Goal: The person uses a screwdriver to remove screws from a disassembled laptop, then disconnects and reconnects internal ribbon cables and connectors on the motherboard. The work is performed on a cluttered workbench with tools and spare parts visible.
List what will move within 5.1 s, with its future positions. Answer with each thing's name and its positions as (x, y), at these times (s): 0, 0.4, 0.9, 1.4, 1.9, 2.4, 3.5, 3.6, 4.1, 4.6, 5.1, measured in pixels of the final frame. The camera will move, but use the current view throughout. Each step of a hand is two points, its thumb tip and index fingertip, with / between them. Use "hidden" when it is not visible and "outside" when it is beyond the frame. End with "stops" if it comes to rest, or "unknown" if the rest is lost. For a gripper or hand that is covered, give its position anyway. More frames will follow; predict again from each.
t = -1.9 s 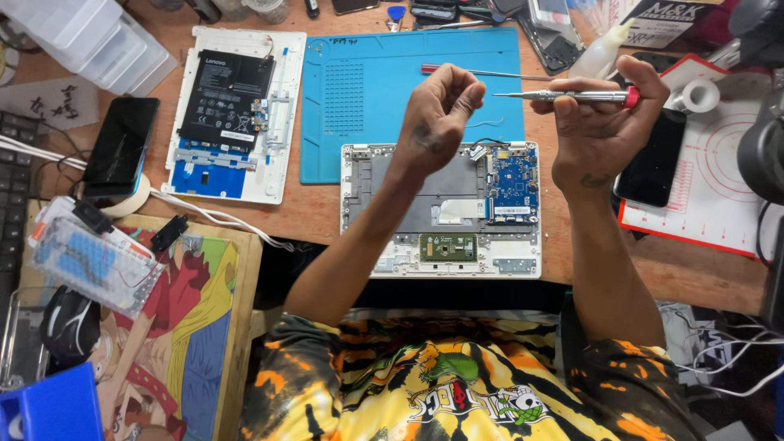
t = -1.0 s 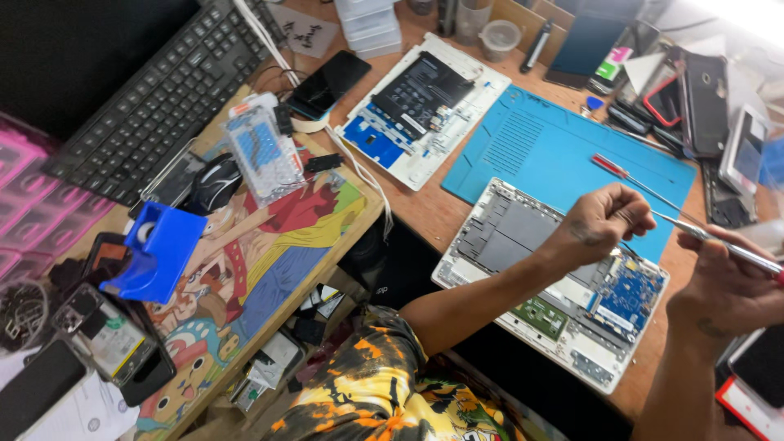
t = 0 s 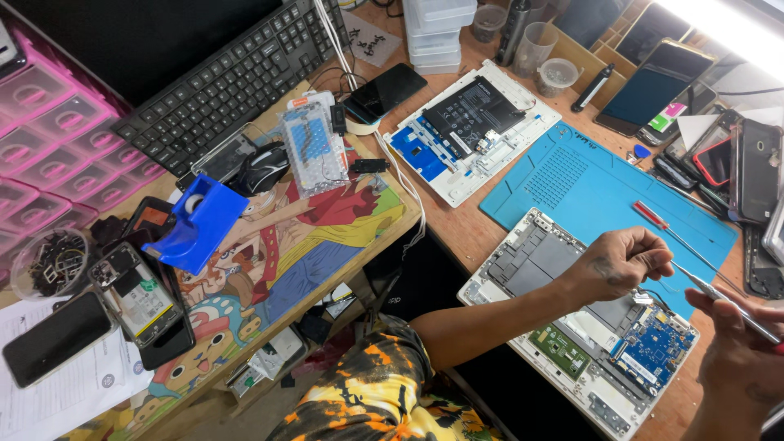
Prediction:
silver precision screwdriver with red cap: (733, 307) (770, 320) outside (777, 351) (776, 348) (768, 347) (759, 345) (761, 345) (769, 348) (768, 355) (772, 356)
left hand: (668, 252)/(663, 261) (689, 265)/(691, 266) (695, 315)/(718, 321) (676, 322)/(713, 334) (675, 324)/(709, 339) (672, 330)/(711, 335) (625, 260)/(642, 263) (621, 261)/(634, 264) (620, 270)/(635, 264) (615, 266)/(625, 254) (615, 269)/(615, 261)
right hand: (729, 310)/(741, 308) (760, 316)/outside outside (761, 342)/outside (754, 338)/(781, 343) (746, 338)/(775, 344) (755, 323)/(771, 334) (756, 324)/(777, 334) (758, 336)/(779, 330) (752, 335)/(769, 342) (746, 344)/outside

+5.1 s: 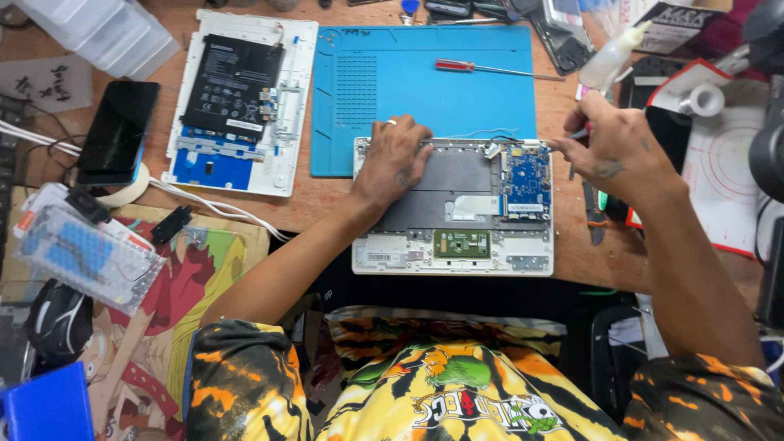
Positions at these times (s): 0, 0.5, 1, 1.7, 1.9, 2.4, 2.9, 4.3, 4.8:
silver precision screwdriver with red cap: (570, 137) (548, 99) (560, 106) (545, 111) (533, 114) (507, 127) (512, 130) (509, 135) (509, 139)
left hand: (432, 148)/(429, 140) (346, 44)/(348, 39) (361, 34)/(362, 30) (386, 47)/(384, 47) (425, 98)/(422, 100) (441, 128)/(436, 114) (448, 132)/(438, 114) (446, 135)/(441, 116) (445, 137)/(443, 119)
right hand: (550, 141)/(576, 124) (531, 97)/(558, 90) (542, 103)/(571, 97) (529, 109)/(554, 101) (514, 115)/(541, 103) (495, 131)/(519, 118) (505, 130)/(525, 117) (501, 134)/(526, 123) (498, 138)/(522, 125)

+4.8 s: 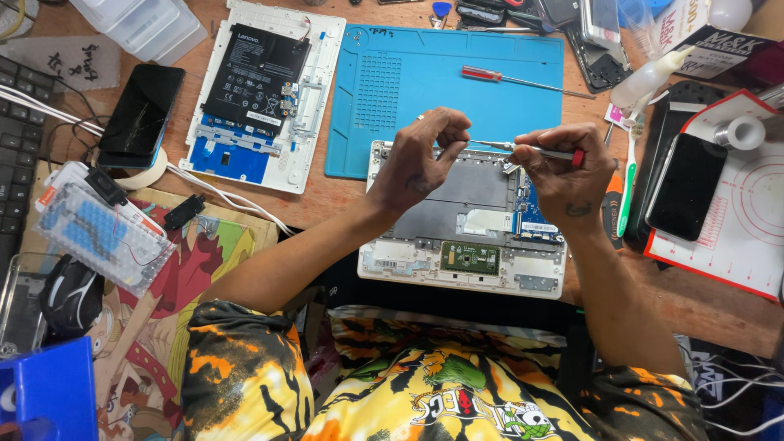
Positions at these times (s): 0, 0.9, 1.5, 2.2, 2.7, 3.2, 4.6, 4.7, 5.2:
silver precision screwdriver with red cap: (532, 151) (528, 156) (578, 139) (614, 172) (591, 165) (560, 149) (560, 141) (562, 142) (565, 137)
left hand: (466, 145)/(467, 126) (456, 140)/(476, 117) (461, 133)/(462, 122) (468, 145)/(465, 145) (464, 148)/(463, 145) (465, 144)/(461, 146) (464, 150)/(458, 153) stops
right hand: (520, 150)/(546, 138) (510, 154)/(540, 145) (560, 133)/(596, 128) (592, 164)/(619, 162) (565, 160)/(588, 153) (535, 149)/(552, 135) (541, 136)/(557, 132) (549, 134)/(556, 125) (547, 132)/(553, 127)

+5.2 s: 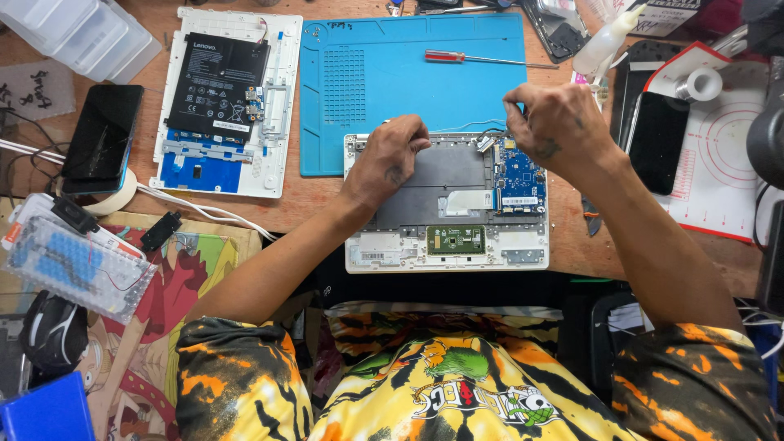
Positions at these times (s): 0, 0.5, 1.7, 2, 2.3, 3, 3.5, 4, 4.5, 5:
silver precision screwdriver with red cap: (523, 115) (516, 124) (499, 116) (507, 114) (473, 108) (497, 127) (518, 143) (579, 176) (547, 197) (540, 201)
left hand: (429, 138)/(419, 143) (425, 139)/(431, 141) (416, 121)/(425, 110) (423, 119)/(434, 104) (432, 110)/(442, 100) (432, 120)/(448, 101) (445, 148)/(452, 134) (513, 181)/(536, 162) (482, 219)/(519, 182) (475, 226)/(513, 177)
right hand: (505, 112)/(511, 106) (503, 126)/(520, 117) (491, 122)/(512, 120) (503, 121)/(515, 116) (445, 131)/(457, 125) (396, 137)/(411, 128) (510, 143)/(537, 137) (554, 176)/(583, 171) (525, 202)/(545, 192) (520, 205)/(540, 196)

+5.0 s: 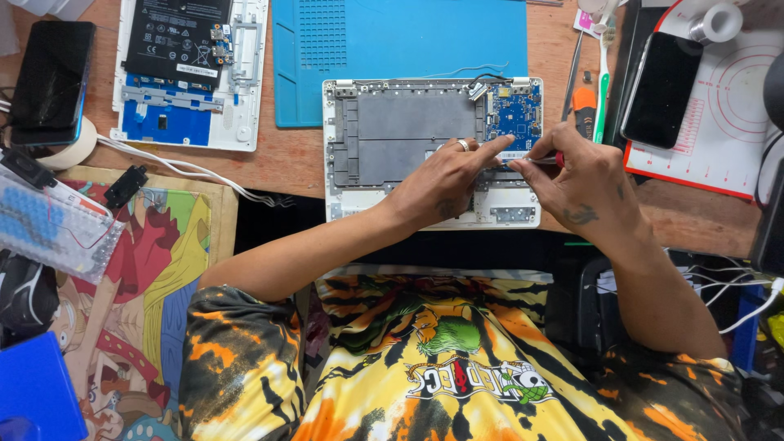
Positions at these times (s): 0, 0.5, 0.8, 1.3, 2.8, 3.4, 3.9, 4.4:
silver precision screwdriver with red cap: (537, 160) (518, 162) (521, 155) (521, 157) (524, 163) (517, 163) (506, 162) (554, 128)
left hand: (463, 188)/(507, 133) (465, 159)/(505, 118) (417, 142)/(444, 126) (417, 161)/(437, 144) (490, 167)/(484, 145) (481, 153)/(481, 147) (495, 151)/(481, 147) (484, 146)/(473, 146)
right hand: (514, 165)/(536, 155) (503, 174)/(514, 155) (491, 158)/(517, 147) (510, 159)/(511, 138) (516, 171)/(519, 150) (503, 179)/(518, 149) (503, 168)/(516, 155) (529, 128)/(553, 116)

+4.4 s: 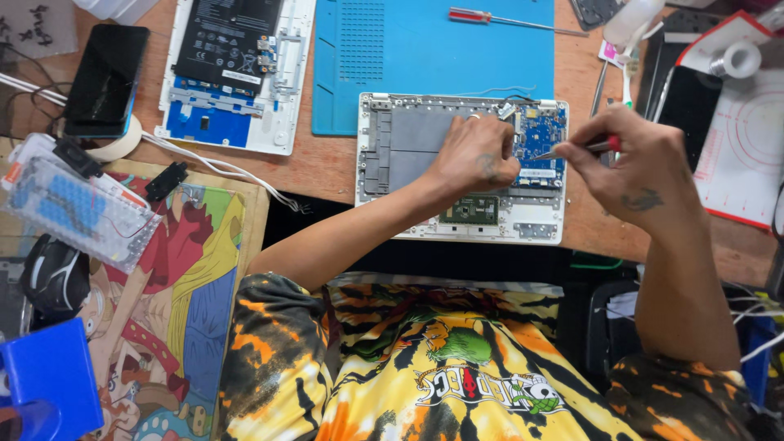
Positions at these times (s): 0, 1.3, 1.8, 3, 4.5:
silver precision screwdriver with red cap: (581, 149) (576, 74) (566, 79) (543, 115) (607, 120)
left hand: (509, 163)/(497, 163) outside outside (449, 103)/(445, 86) (444, 107)/(447, 97)
right hand: (556, 148)/(580, 138) (565, 68)/(585, 63) (554, 74)/(571, 70) (542, 116)/(565, 105) (600, 114)/(620, 114)

